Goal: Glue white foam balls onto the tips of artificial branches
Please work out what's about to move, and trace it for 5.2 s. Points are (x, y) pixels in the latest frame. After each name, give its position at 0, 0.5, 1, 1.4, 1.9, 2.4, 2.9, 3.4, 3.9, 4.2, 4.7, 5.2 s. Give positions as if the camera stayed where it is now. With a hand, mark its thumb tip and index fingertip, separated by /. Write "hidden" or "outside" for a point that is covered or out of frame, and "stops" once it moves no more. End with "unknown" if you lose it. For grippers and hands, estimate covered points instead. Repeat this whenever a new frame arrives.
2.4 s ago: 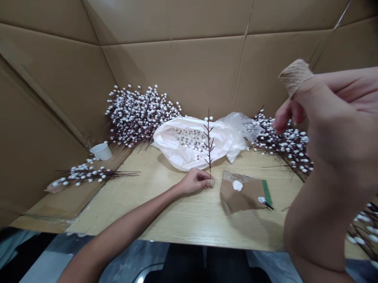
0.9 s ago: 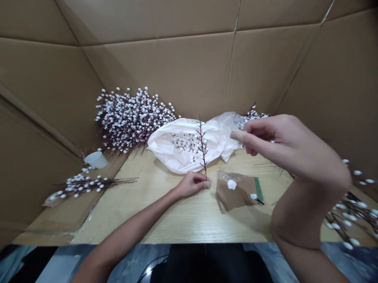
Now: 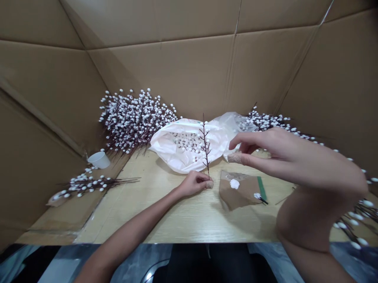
small black glue applicator stick: (263, 200) (263, 200) (263, 200) (263, 200) (266, 200) (268, 195) (287, 177) (271, 167) (238, 161) (214, 156) stops
right hand: (231, 157)/(237, 165) (196, 259)/(206, 242) (295, 211)/(296, 206) (273, 207)/(272, 199) (267, 202)/(266, 201) (275, 196)/(277, 197) (287, 182)/(288, 176) (269, 180)/(272, 171) (239, 166)/(241, 162) (215, 157)/(217, 156) (217, 159)/(214, 157) (218, 159)/(214, 157)

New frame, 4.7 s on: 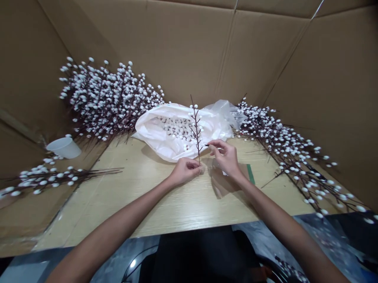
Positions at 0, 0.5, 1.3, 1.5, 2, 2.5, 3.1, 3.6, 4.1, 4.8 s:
brown artificial branch with a few white balls: (197, 132) (197, 131) (198, 131) (199, 132) (202, 131) stops
small black glue applicator stick: (207, 145) (207, 145) (223, 125) (214, 127) (214, 129) stops
right hand: (211, 147)/(207, 145) (212, 147)/(207, 145) (225, 127)/(226, 126) (217, 129)/(216, 128) (218, 131)/(216, 131) stops

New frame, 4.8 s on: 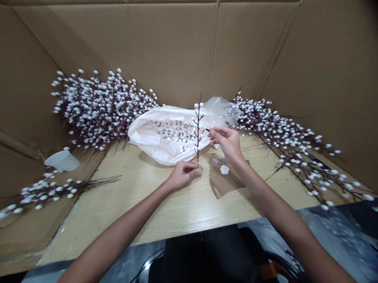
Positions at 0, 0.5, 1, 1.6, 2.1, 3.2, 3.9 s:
brown artificial branch with a few white balls: (198, 130) (197, 131) (198, 131) (199, 130) (199, 130) (204, 131) (206, 131)
small black glue applicator stick: (207, 130) (209, 129) (208, 129) (209, 130) (210, 129) (221, 114) (221, 115)
right hand: (210, 131)/(209, 131) (211, 131)/(211, 131) (212, 132)/(211, 131) (213, 132)/(210, 132) (213, 132)/(211, 131) (223, 116)/(223, 116) (222, 116)/(222, 116)

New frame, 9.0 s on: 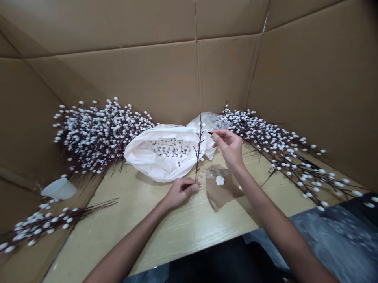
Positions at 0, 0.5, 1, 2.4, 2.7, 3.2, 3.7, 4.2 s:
small black glue applicator stick: (210, 133) (210, 133) (214, 131) (204, 107) stops
right hand: (213, 135)/(213, 134) (213, 135)/(213, 135) (216, 135)/(216, 133) (206, 108)/(206, 108) stops

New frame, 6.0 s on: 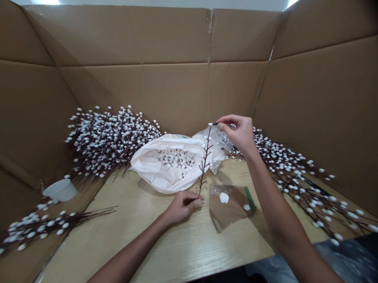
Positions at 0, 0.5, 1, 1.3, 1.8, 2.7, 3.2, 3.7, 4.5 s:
brown artificial branch with a few white balls: (205, 162) (205, 162) (204, 161) (204, 161) (204, 160) (206, 158) (207, 158) (198, 155) (184, 151)
small black glue applicator stick: (214, 123) (214, 124) (214, 124) (220, 120) (245, 165) (256, 205) (257, 211) (256, 214) (253, 222)
right hand: (220, 125)/(217, 124) (219, 126)/(216, 124) (220, 126)/(217, 124) (224, 122)/(222, 119) (248, 165)/(246, 166) (262, 209)/(257, 207) (263, 214)/(259, 207) (246, 192)/(242, 186) (187, 183)/(189, 184)

